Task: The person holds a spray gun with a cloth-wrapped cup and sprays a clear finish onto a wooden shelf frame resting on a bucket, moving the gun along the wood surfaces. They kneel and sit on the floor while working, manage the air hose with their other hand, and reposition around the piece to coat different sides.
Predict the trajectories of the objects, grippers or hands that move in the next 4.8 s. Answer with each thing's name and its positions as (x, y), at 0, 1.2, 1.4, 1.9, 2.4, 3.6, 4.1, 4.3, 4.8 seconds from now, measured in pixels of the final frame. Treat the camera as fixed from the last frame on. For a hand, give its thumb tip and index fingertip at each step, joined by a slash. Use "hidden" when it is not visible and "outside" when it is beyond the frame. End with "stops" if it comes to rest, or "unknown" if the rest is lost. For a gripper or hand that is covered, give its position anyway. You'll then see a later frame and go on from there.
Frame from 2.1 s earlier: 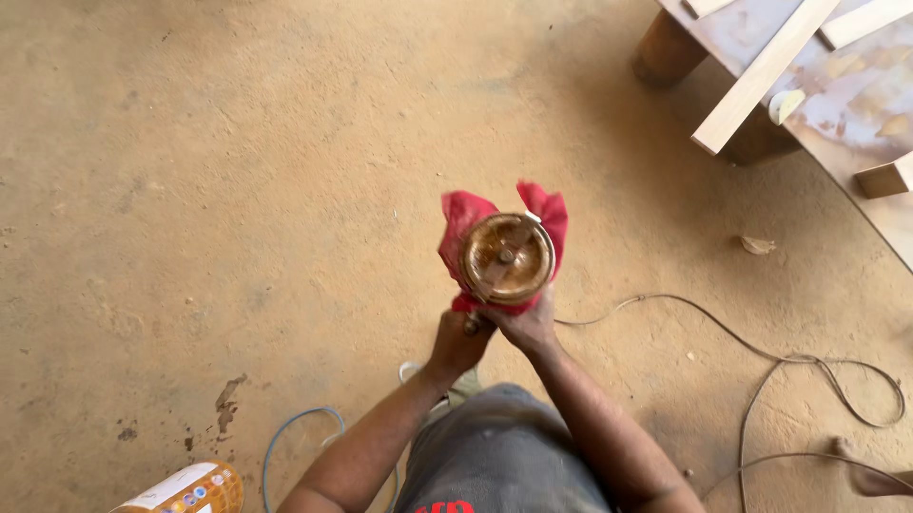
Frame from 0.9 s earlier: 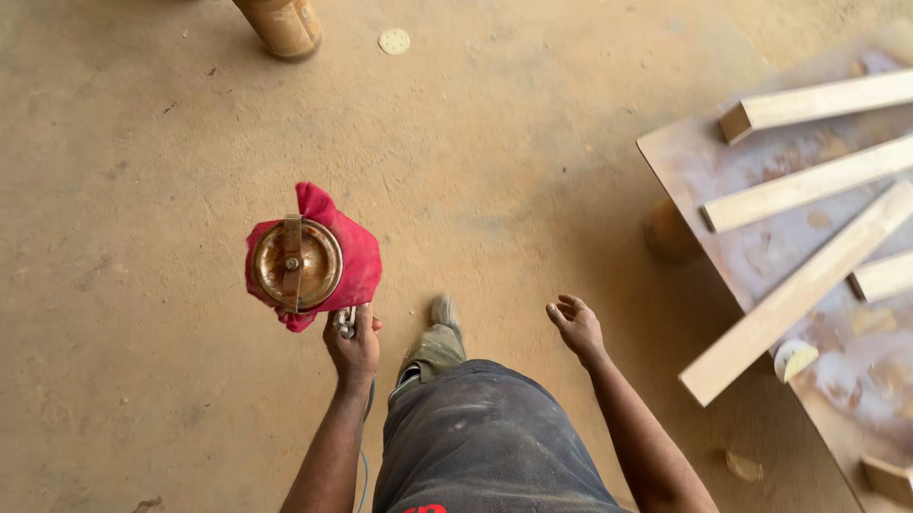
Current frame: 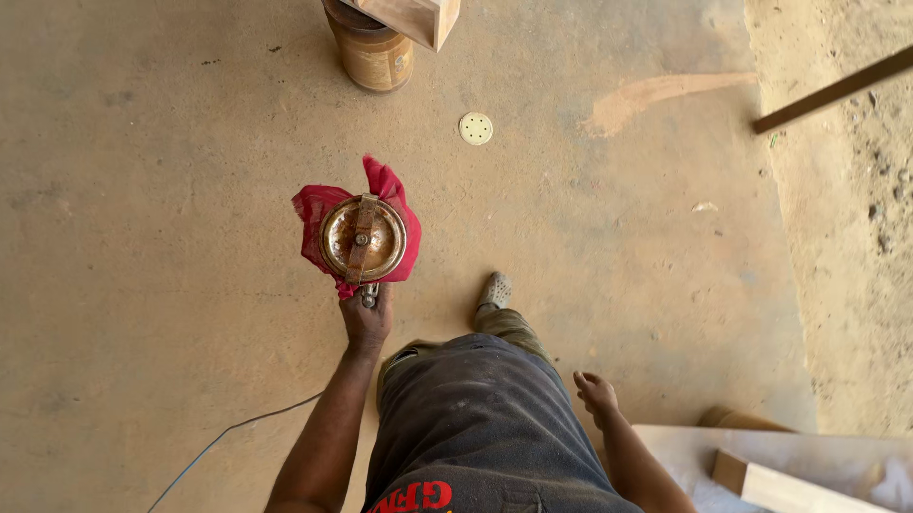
spray gun with red cloth-wrapped cup: (362, 242) (407, 140) (411, 142) (393, 81) (387, 65) (368, 70) (353, 91) (350, 98) (357, 122)
blue air hose: (228, 429) (330, 173) (331, 171) (338, 178) (320, 164) (326, 166) (329, 161) (328, 154) (327, 178)
left hand: (386, 276)/(384, 277) (428, 125)/(415, 114) (426, 123)/(413, 113) (407, 104)/(392, 95) (389, 93)/(389, 98) (376, 89)/(379, 91) (365, 100)/(369, 101) (362, 97)/(367, 102) (393, 136)/(398, 144)
right hand: (565, 361)/(573, 365) (532, 209)/(548, 177) (533, 210)/(549, 178) (531, 214)/(546, 181) (532, 222)/(548, 186) (542, 225)/(556, 190) stops

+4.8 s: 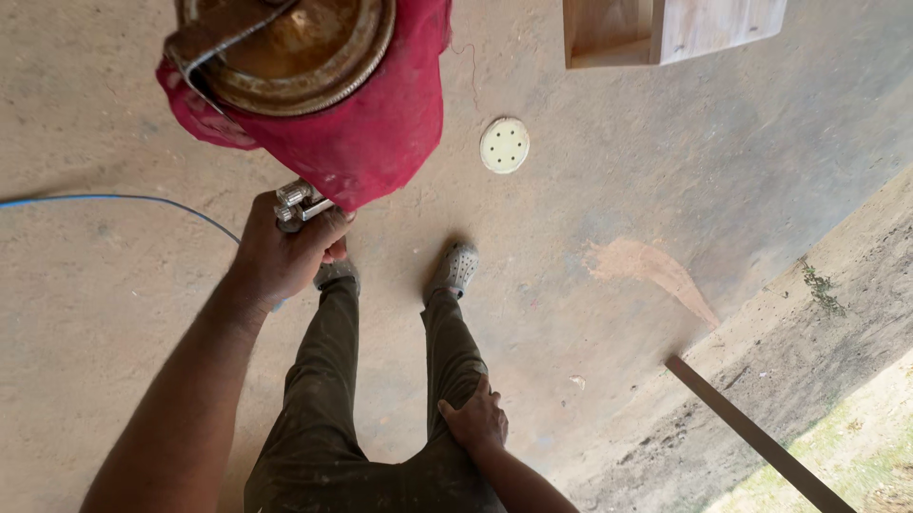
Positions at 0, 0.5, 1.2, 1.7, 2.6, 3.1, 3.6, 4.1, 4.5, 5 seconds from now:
spray gun with red cloth-wrapped cup: (314, 107) outside outside outside outside outside outside outside outside outside
blue air hose: (121, 197) outside outside outside outside outside outside outside outside outside
left hand: (349, 205)/(348, 214) (349, 53)/(359, 73) outside outside outside (287, 48)/(293, 59) outside outside outside outside
right hand: (436, 402)/(490, 368) (338, 342)/(409, 295) (280, 299)/(366, 285) (241, 305)/(335, 296) (250, 302)/(342, 291) (253, 297)/(342, 286) (260, 290)/(345, 280) (265, 287)/(352, 277) (265, 290)/(350, 279) (278, 280)/(362, 275)

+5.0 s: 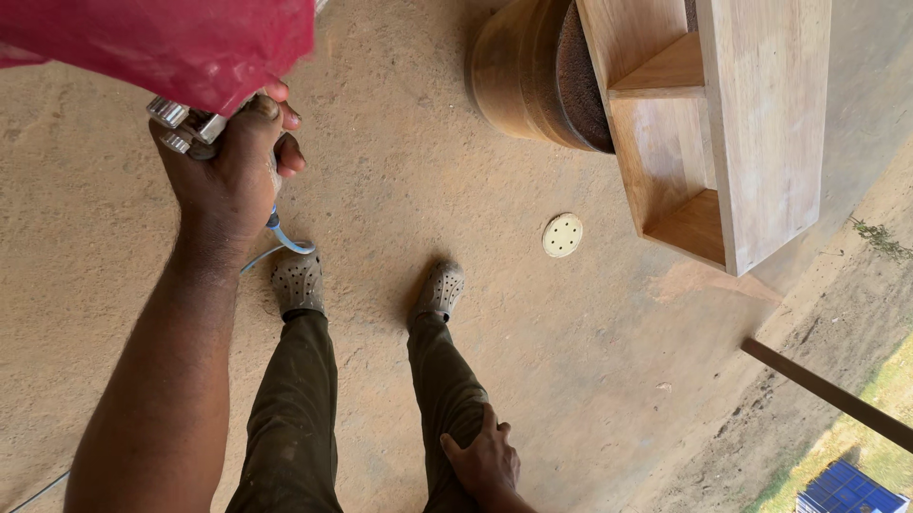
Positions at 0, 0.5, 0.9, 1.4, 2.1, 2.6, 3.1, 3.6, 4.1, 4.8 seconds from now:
spray gun with red cloth-wrapped cup: (193, 57) (205, 31) (295, 23) outside outside (250, 7) (313, 35) (246, 13) outside outside
blue air hose: (278, 245) (297, 224) (328, 227) (315, 201) (323, 201) (305, 206) (308, 211) (302, 207) (262, 163) (242, 130)
left hand: (263, 104)/(273, 102) (251, 75)/(262, 63) (308, 52)/(327, 37) (322, 4)/outside (337, 47)/(353, 38) (295, 35)/(300, 29) (340, 48)/(355, 47) (275, 17)/(298, 13) outside outside
right hand: (444, 440)/(495, 407) (497, 347)/(542, 329) (470, 269)/(504, 239) (436, 279)/(451, 235) (431, 276)/(447, 232) (432, 275)/(448, 231) (434, 276)/(450, 233) (430, 271)/(447, 228) (468, 295)/(490, 258) (515, 300)/(537, 276)

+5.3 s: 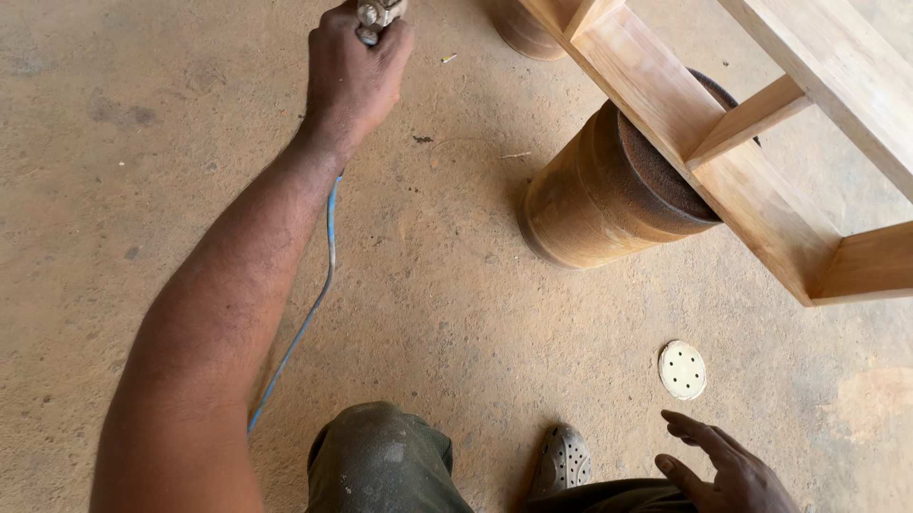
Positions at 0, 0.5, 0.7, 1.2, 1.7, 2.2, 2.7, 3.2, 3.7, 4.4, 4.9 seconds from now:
spray gun with red cloth-wrapped cup: (379, 14) (495, 77) (532, 91) (513, 131) (540, 116) (491, 111) (485, 113) (445, 134) (569, 112) (621, 128) (568, 94)
blue air hose: (322, 295) (372, 347) (423, 338) (474, 350) (469, 358) (462, 352) (456, 362) (449, 366) (452, 357) (493, 351) (476, 342)
left hand: (397, 21)/(399, 37) (476, 135)/(487, 133) (516, 164)/(520, 155) (532, 188)/(532, 185) (528, 188)/(533, 177) (504, 183)/(508, 175) (480, 204)/(490, 196) (460, 226)/(465, 225) (542, 169)/(537, 166) (604, 167)/(599, 169) (561, 135)/(560, 138)
right hand: (657, 455)/(669, 415) (579, 435)/(579, 374) (522, 480)/(505, 418) outside/(522, 448) outside/(524, 453) outside/(523, 453) (543, 511)/(520, 445) stops

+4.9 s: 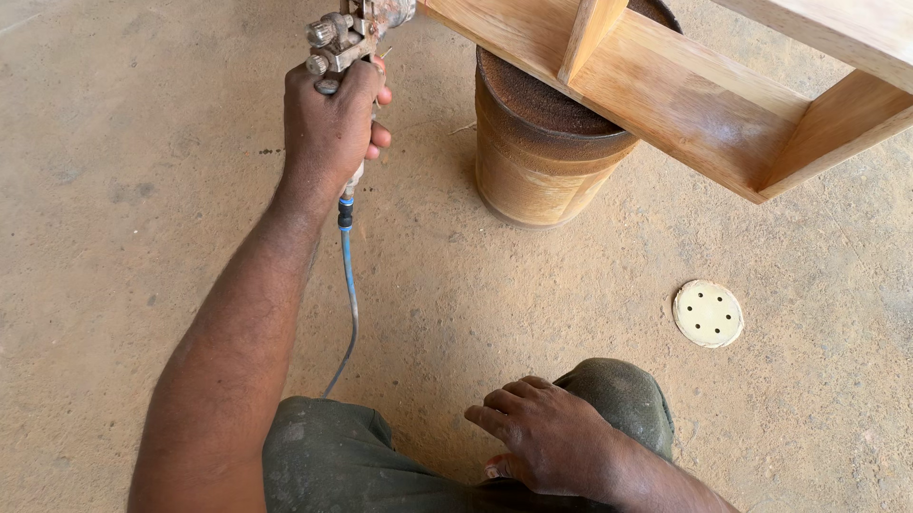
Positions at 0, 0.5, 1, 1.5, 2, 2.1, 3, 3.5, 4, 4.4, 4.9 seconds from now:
spray gun with red cloth-wrapped cup: (357, 31) (436, 24) (383, 47) (333, 64) (368, 88) (376, 79) (342, 70) (348, 23) (381, 48) (407, 48) (427, 37)
blue air hose: (354, 311) (360, 308) (336, 320) (343, 334) (342, 347) (341, 338) (347, 329) (308, 295) (290, 283) (306, 275) (342, 269)
left hand: (368, 76)/(381, 80) (435, 67)/(442, 82) (371, 108)/(382, 114) (342, 124)/(355, 126) (374, 160)/(388, 159) (376, 141)/(392, 141) (353, 120)/(372, 108) (353, 12)/(374, 13) (365, 96)/(388, 106) (393, 87)/(410, 105) (425, 63)/(438, 86)
right hand: (485, 475)/(467, 411) (488, 472)/(470, 408) (485, 472)/(466, 409) (484, 467)/(467, 406) (483, 464)/(466, 405) (483, 463)/(465, 403) (471, 454)/(449, 402) (448, 397)/(452, 350) (455, 400)/(474, 344) (562, 399)/(594, 371) (582, 415)/(620, 393)

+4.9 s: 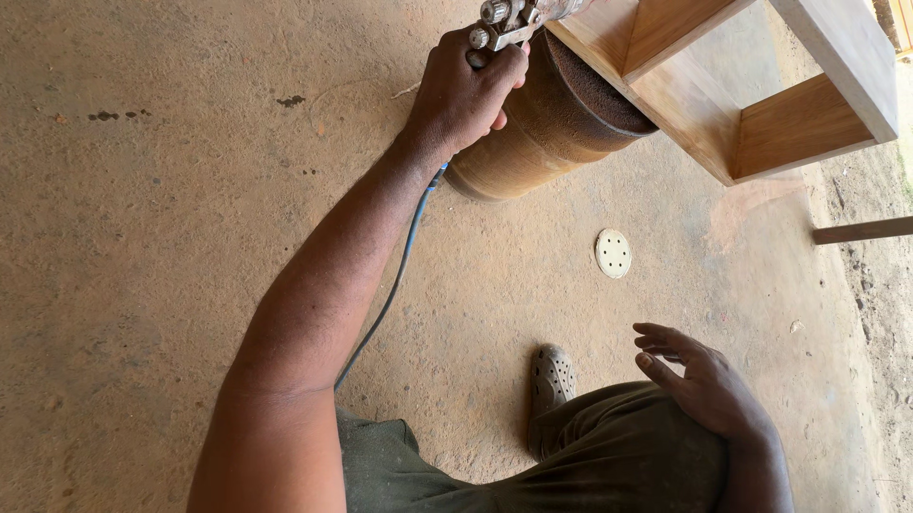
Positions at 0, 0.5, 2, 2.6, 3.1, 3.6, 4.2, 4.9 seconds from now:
spray gun with red cloth-wrapped cup: (521, 17) (482, 36) (481, 75) (498, 58) (532, 41) (543, 39) (565, 29) (564, 104)
blue air hose: (397, 282) (355, 307) (385, 300) (367, 308) (383, 277) (369, 296) (385, 310) (407, 329)
left hand: (520, 49)/(516, 73) (460, 81)/(475, 88) (511, 52)/(514, 73) (495, 64)/(503, 85) (526, 63)/(519, 74) (520, 75)/(515, 92) (547, 64)/(539, 85) (539, 150)/(545, 138)
right hand: (633, 354)/(638, 329) (620, 343)/(626, 318) (634, 338)/(636, 313) (627, 332)/(630, 309) (629, 332)/(631, 309) (629, 332)/(631, 307) (632, 329)/(634, 305) (612, 393)/(615, 352)

